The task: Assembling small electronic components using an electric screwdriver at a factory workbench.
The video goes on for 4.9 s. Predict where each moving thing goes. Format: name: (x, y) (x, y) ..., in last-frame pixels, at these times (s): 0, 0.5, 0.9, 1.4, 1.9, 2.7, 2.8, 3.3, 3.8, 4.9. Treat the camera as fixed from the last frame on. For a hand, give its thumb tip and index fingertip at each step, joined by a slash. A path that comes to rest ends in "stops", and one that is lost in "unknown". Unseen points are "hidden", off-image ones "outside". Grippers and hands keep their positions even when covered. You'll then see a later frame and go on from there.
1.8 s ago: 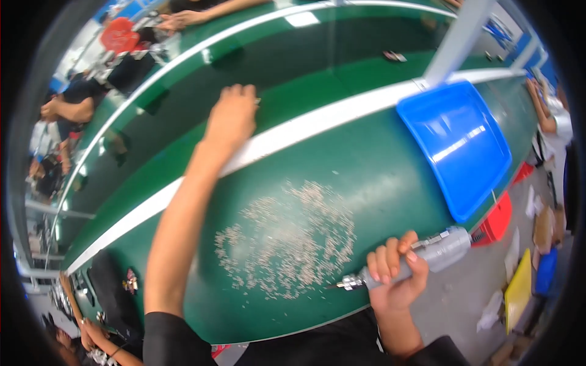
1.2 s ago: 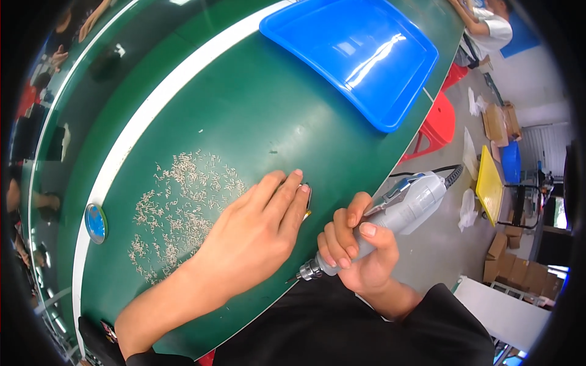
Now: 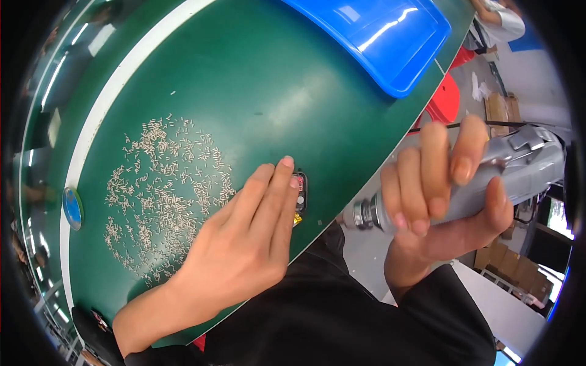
gray electric screwdriver: (467, 183) (425, 148) (413, 146) (409, 153) (373, 131) (372, 144) (372, 149) (314, 230) (283, 265) (288, 238)
small black electronic module with battery: (299, 194) (300, 197) (306, 193) hidden hidden (100, 319) stops
tiny silver screw: hidden hidden hidden hidden hidden hidden hidden hidden (206, 307) (183, 291)
left hand: (269, 216)/(282, 181) (268, 212)/(283, 180) (272, 213)/(287, 182) (268, 239)/(274, 203) (123, 302)/(98, 286) (105, 242)/(99, 235) (100, 251)/(94, 247) (189, 303)/(196, 300) (194, 308)/(215, 302) (254, 317)/(235, 306)
right hand: (504, 187)/(466, 176) (473, 125)/(428, 115) (443, 129)/(397, 147) (459, 124)/(435, 109) (385, 101)/(377, 100) (389, 113)/(382, 113) (390, 116)/(382, 115) (355, 206)/(348, 177) (329, 276)/(307, 240) (334, 202)/(290, 210)

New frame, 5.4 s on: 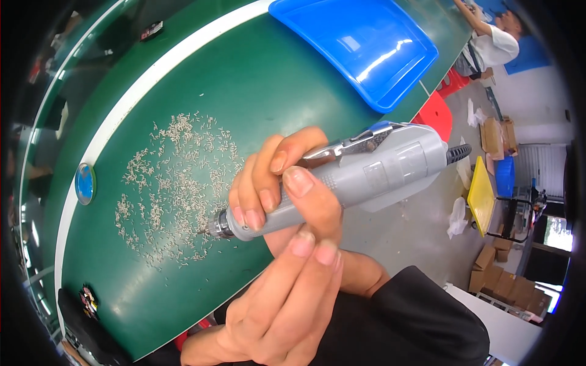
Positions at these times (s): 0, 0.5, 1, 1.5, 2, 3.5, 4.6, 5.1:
gray electric screwdriver: (343, 181) (345, 189) (376, 152) (378, 148) (363, 153) (165, 340) (118, 345) (273, 277)
small black electronic module with battery: (152, 30) (152, 30) (152, 30) (137, 59) (108, 243) (177, 309) (181, 312) (106, 289)
left hand: (312, 287)/(321, 257) (321, 296)/(332, 273) (142, 67)/(128, 54) (139, 66)/(135, 49) (116, 256)/(100, 232) (183, 319)/(171, 309) (189, 318)/(171, 306) (129, 309)/(107, 296)
right hand: (294, 173)/(293, 154) (322, 174)/(310, 168) (364, 137)/(353, 139) (363, 152)/(351, 158) (371, 129)/(362, 126) (146, 352)/(157, 337) (121, 342)/(127, 328) (280, 266)/(237, 250)

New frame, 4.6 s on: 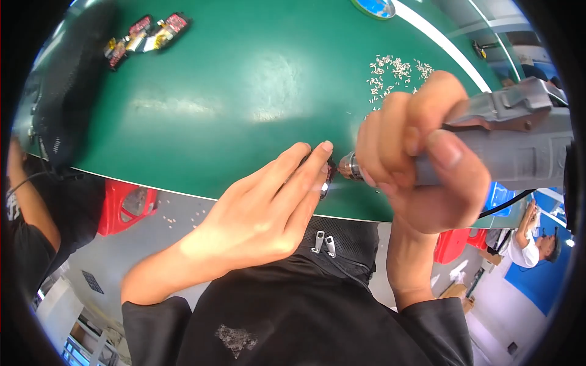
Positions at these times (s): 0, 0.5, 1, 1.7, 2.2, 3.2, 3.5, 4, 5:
gray electric screwdriver: (476, 151) (502, 219) (475, 216) (485, 215) (493, 211) (482, 211) (484, 208) (486, 202) (474, 205)
small black electronic module with battery: (325, 180) (214, 48) (181, 46) stops
small black electronic module with battery: (482, 49) (482, 49) (482, 49) (482, 49) (482, 49) (482, 49) (482, 49) (482, 49) (415, 85)
tiny silver screw: hidden hidden hidden hidden (406, 201) (403, 202) (394, 202) (437, 186) hidden
left hand: (289, 193)/(313, 162) (199, 101)/(220, 53) (337, 199)/(363, 177) (380, 174)/(390, 172) (402, 198)/(410, 193) (402, 195)/(400, 198) (387, 198)/(393, 197) (386, 168)/(396, 124) (415, 20)/(433, 7)
right hand: (441, 141)/(420, 136) (510, 216)/(504, 198) (485, 211)/(480, 204) (498, 208)/(494, 203) (514, 210)/(509, 202) (507, 206)/(502, 199) (502, 206)/(498, 198) (495, 198)/(492, 191) (479, 197)/(475, 191)

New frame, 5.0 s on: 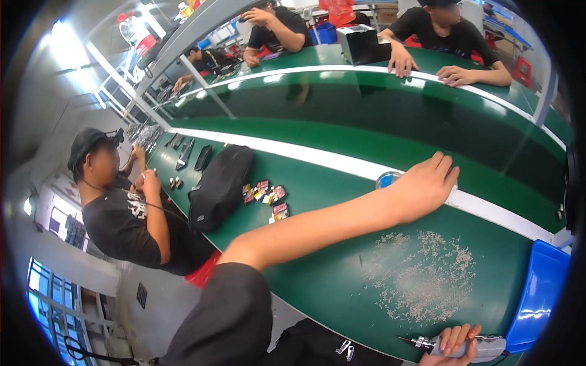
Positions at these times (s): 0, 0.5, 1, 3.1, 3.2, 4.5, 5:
gray electric screwdriver: (467, 348) (453, 353) (372, 344) (383, 312) (382, 312) (461, 352) (452, 359)
small black electronic module with battery: (398, 257) (350, 284) (358, 300) (345, 311) (343, 310) (251, 213) (251, 213)
left hand: (436, 189)/(449, 169) (331, 290)/(358, 271) (334, 301)/(349, 291) (329, 317)/(344, 305) (327, 317)/(343, 305) (358, 309)/(363, 309) (373, 334)/(377, 335)
right hand: (474, 340)/(472, 334) (466, 347)/(459, 343) (343, 341)/(345, 333) (364, 307)/(369, 298) (365, 308)/(368, 298) (475, 346)/(469, 344) (476, 358)/(471, 353)

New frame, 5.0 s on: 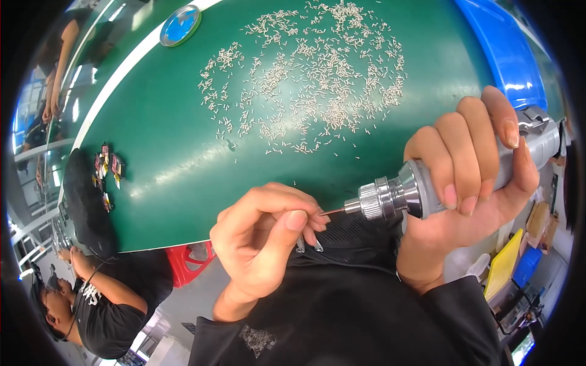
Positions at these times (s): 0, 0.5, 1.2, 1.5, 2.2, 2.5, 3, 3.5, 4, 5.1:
gray electric screwdriver: (481, 169) (474, 162) (489, 159) (486, 147) (485, 139) (488, 135) (494, 165) (493, 199) (487, 203) (548, 192)
small black electronic module with battery: hidden hidden hidden hidden outside outside (439, 4) (478, 96) (481, 144) (471, 162)
tiny silver screw: hidden (315, 210) (347, 198) (347, 182) hidden hidden hidden (410, 245) (414, 230) (495, 168)
left hand: (299, 208)/(306, 204) (307, 207)/(320, 206) (334, 197)/(337, 200) (310, 146)/(309, 114) outside outside (441, 75)/(480, 80) (442, 94)/(462, 78) (442, 137)/(460, 125) (423, 166)/(452, 149)
right hand: (527, 146)/(509, 140) (517, 139)/(502, 132) (503, 145)/(484, 141) (499, 128)/(483, 125) (479, 134)/(465, 133) (472, 130)/(460, 127) (486, 162)/(475, 161) (493, 192)/(485, 195) (478, 195)/(470, 193) (567, 190)/(558, 179)

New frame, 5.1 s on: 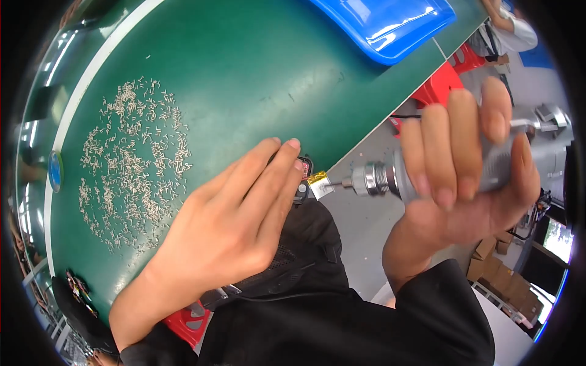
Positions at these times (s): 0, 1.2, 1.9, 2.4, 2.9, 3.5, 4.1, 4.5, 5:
gray electric screwdriver: (476, 165) (441, 156) (333, 130) (330, 137) (332, 140) (273, 248) (251, 269) (240, 252) (322, 126)
small black electronic module with battery: (304, 179) (303, 173) (72, 279) stops
tiny silver screw: hidden hidden hidden hidden hidden (174, 284) (184, 299) (208, 274) (198, 228)
left hand: (266, 199)/(288, 165) (276, 202)/(291, 167) (96, 289)/(73, 278) (85, 212)/(81, 204) (83, 225)/(77, 226) (172, 282)/(167, 279) (172, 299)/(193, 296) (204, 272)/(202, 271) (114, 218)/(121, 233)
right hand: (525, 143)/(496, 131) (457, 140)/(411, 125) (341, 104)/(324, 99) (342, 106)/(328, 106) (352, 109)/(333, 111) (324, 217)/(295, 181) (304, 255)/(235, 235) (274, 215)/(213, 218) (328, 106)/(302, 112)

